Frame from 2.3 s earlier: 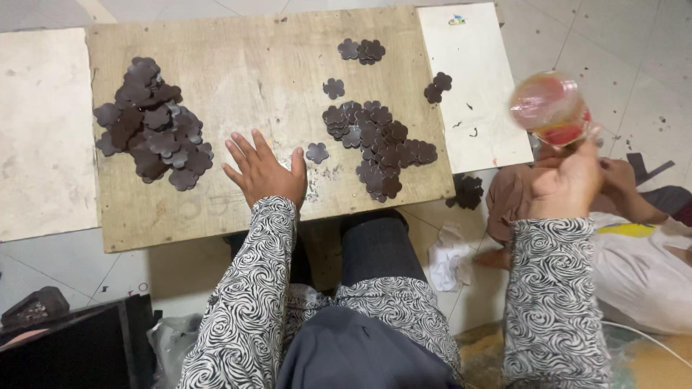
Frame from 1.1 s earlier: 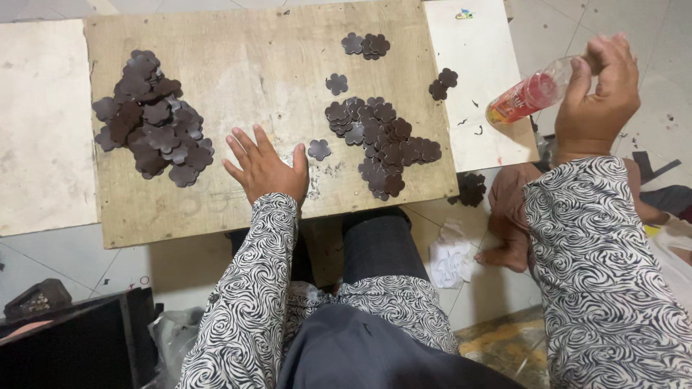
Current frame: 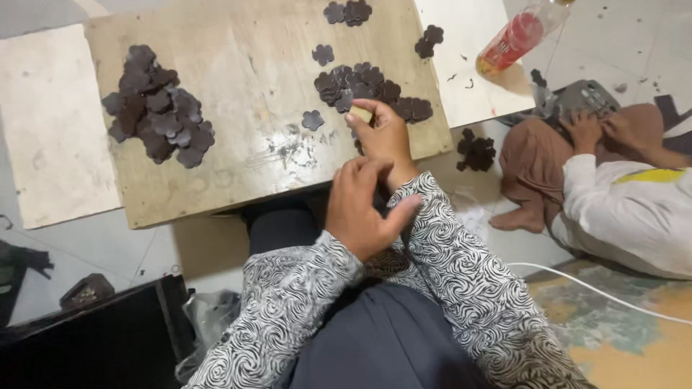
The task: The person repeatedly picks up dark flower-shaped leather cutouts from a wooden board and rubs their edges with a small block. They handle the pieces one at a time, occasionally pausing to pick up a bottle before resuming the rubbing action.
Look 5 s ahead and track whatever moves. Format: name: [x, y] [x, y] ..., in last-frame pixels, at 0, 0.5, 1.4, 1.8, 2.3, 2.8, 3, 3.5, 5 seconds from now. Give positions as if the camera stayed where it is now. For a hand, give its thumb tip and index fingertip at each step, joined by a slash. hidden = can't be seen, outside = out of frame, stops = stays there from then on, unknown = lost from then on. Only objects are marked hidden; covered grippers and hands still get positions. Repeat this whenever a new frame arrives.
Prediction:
small pale yellow block: [360, 113] hidden hidden [363, 184] [373, 179] [381, 183] [389, 184] [384, 183] [359, 176]
dark leather flower cutout: [313, 120] [313, 120] [313, 120] [313, 120] [309, 115] [309, 117] [306, 122] [306, 124] [331, 177]
left hand: [403, 203]/[381, 176] [458, 298]/[449, 286] [462, 309]/[454, 297] [352, 205]/[349, 202] [314, 126]/[298, 112] [303, 129]/[302, 117] [301, 132]/[298, 117] [302, 131]/[302, 123] [323, 178]/[335, 170]
right hand: [352, 121]/[357, 109] [302, 159]/[292, 142] [281, 190]/[262, 171] [360, 182]/[356, 173] [383, 174]/[374, 167] [394, 176]/[384, 168] [402, 179]/[391, 170] [398, 177]/[387, 168] [369, 176]/[366, 163]

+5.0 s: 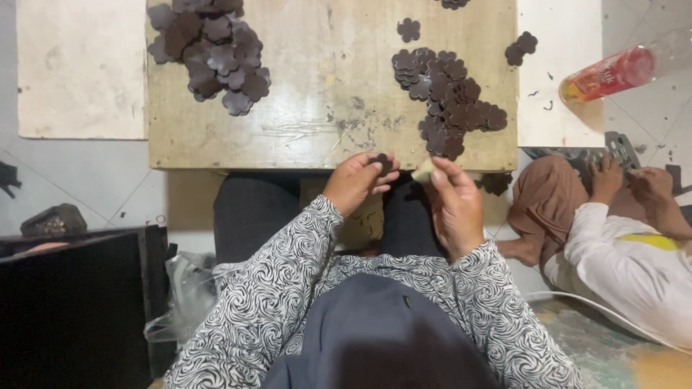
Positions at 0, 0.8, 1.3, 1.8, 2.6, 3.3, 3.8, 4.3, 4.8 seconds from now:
small pale yellow block: [424, 171] [388, 162] [379, 161] [392, 154] [393, 172] [379, 176] [410, 164] [389, 173] [386, 166]
dark leather flower cutout: [382, 164] [382, 166] [382, 167] [383, 167] [370, 163] [367, 160] [370, 170] [373, 179] [375, 175]
left hand: [379, 163]/[391, 158] [384, 170]/[398, 160] [382, 174]/[398, 163] [379, 175]/[393, 160] [365, 173]/[379, 162] [360, 168]/[377, 158] [360, 173]/[374, 167] [373, 181]/[380, 176] [377, 180]/[384, 173]
right hand: [437, 173]/[434, 159] [389, 166]/[388, 157] [386, 168]/[385, 160] [391, 158]/[397, 140] [385, 175]/[398, 152] [380, 177]/[390, 158] [398, 163]/[418, 146] [383, 177]/[399, 155] [383, 173]/[392, 157]

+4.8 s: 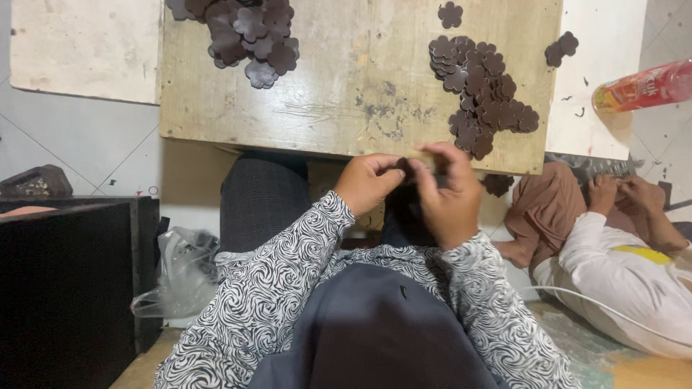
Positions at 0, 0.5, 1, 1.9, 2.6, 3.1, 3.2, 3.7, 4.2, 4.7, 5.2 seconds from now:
small pale yellow block: [421, 160] [433, 160] [423, 166] [417, 164] [440, 161] [399, 170] [416, 164] [427, 153] [435, 153] [410, 166] [422, 165]
dark leather flower cutout: [404, 168] [409, 165] [401, 158] [405, 157] [408, 159] [403, 151] [402, 153] [409, 164] [407, 164] [405, 156] [398, 158]
left hand: [403, 173]/[410, 166] [407, 173]/[416, 166] [398, 166]/[407, 165] [385, 158]/[400, 165] [393, 153]/[404, 157] [392, 155]/[408, 147] [389, 158]/[405, 151] [396, 167]/[411, 163] [398, 164]/[414, 159] [396, 161]/[411, 154] [388, 161]/[401, 154]
right hand: [416, 167]/[429, 151] [426, 166]/[448, 149] [419, 168]/[436, 150] [410, 168]/[426, 145] [433, 164]/[452, 145] [407, 183]/[407, 169] [422, 169]/[424, 158] [427, 158]/[439, 135] [433, 160]/[451, 141] [419, 170]/[433, 152] [420, 170]/[436, 150]

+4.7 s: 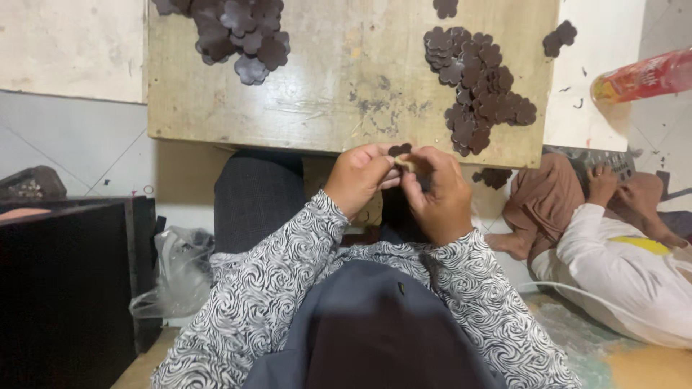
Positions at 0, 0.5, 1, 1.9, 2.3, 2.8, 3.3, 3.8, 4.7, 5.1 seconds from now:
small pale yellow block: [405, 163] [418, 161] [440, 161] [395, 161] [425, 153] [398, 160] [411, 159] [405, 172] [430, 175] [427, 178]
dark leather flower cutout: [400, 152] [393, 154] [395, 162] [398, 164] [399, 165] [396, 164] [393, 164] [385, 157] [391, 183] hidden
left hand: [391, 157]/[407, 150] [383, 158]/[396, 150] [386, 162]/[394, 149] [394, 166]/[406, 160] [397, 166]/[406, 160] [401, 165]/[411, 167] [381, 158]/[395, 155] [373, 150]/[392, 148] [386, 188]/[396, 168] [275, 50]/[235, 28]
right hand: [415, 167]/[429, 148] [416, 166]/[432, 146] [429, 159]/[452, 139] [402, 165]/[404, 150] [421, 158]/[433, 141] [405, 164]/[414, 148] [413, 163]/[422, 148] [399, 176]/[410, 156] [423, 174]/[442, 156] [422, 181]/[435, 164]

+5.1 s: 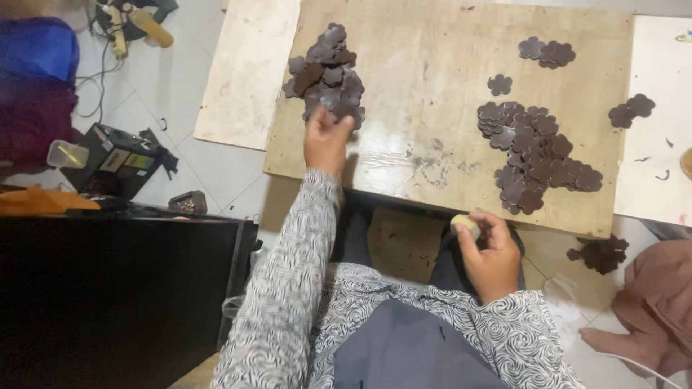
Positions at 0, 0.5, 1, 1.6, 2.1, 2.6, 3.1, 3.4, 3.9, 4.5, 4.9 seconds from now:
small pale yellow block: [465, 226] [481, 216] [497, 214] [502, 214] [466, 203] [448, 212] [441, 213] [452, 215] [448, 219] stops
dark leather flower cutout: hidden hidden hidden [457, 175] [438, 210] [438, 216] [438, 221] [438, 225] [433, 212] stops
left hand: [348, 119]/[327, 105] [426, 160]/[417, 128] [508, 146]/[510, 134] [449, 178]/[451, 171] [439, 213]/[436, 210] [441, 220]/[452, 211] [437, 224]/[450, 219] [439, 228]/[450, 219] [420, 213]/[437, 212] [418, 213]/[429, 213] [417, 210]/[430, 209]
right hand: [460, 229]/[474, 215] [486, 213]/[497, 205] [501, 210]/[508, 205] [502, 210]/[516, 199] [467, 219]/[476, 206] [457, 227]/[460, 215] [448, 229]/[449, 216] [460, 229]/[463, 216] [447, 234]/[452, 219] [451, 229]/[458, 216] [452, 229]/[461, 214]

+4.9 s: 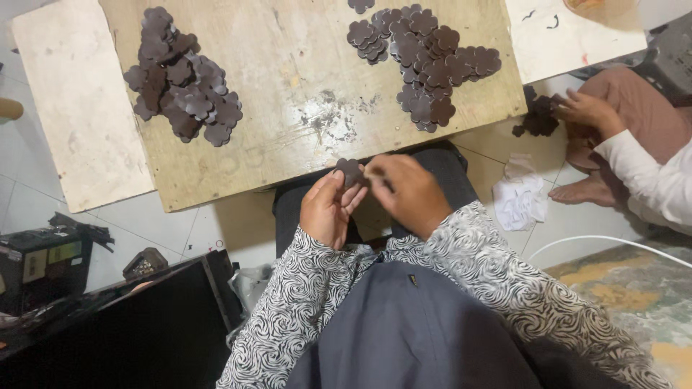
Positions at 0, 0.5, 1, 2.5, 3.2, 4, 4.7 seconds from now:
small pale yellow block: [371, 172] [377, 159] [379, 165] [386, 162] [364, 171] [374, 184] [383, 179]
dark leather flower cutout: [349, 173] [359, 177] [355, 175] [364, 184] [363, 188] [363, 180] [369, 167]
left hand: [335, 176]/[350, 168] [346, 179]/[360, 171] [358, 181]/[359, 175] [352, 185]/[361, 180] [355, 182]/[370, 173] [349, 175]/[361, 165] [352, 182]/[357, 172]
right hand: [376, 180]/[376, 162] [381, 166]/[384, 149] [379, 174]/[388, 155] [383, 167]/[389, 145] [373, 180]/[376, 159] [374, 195]/[372, 170] [390, 167]/[384, 163]

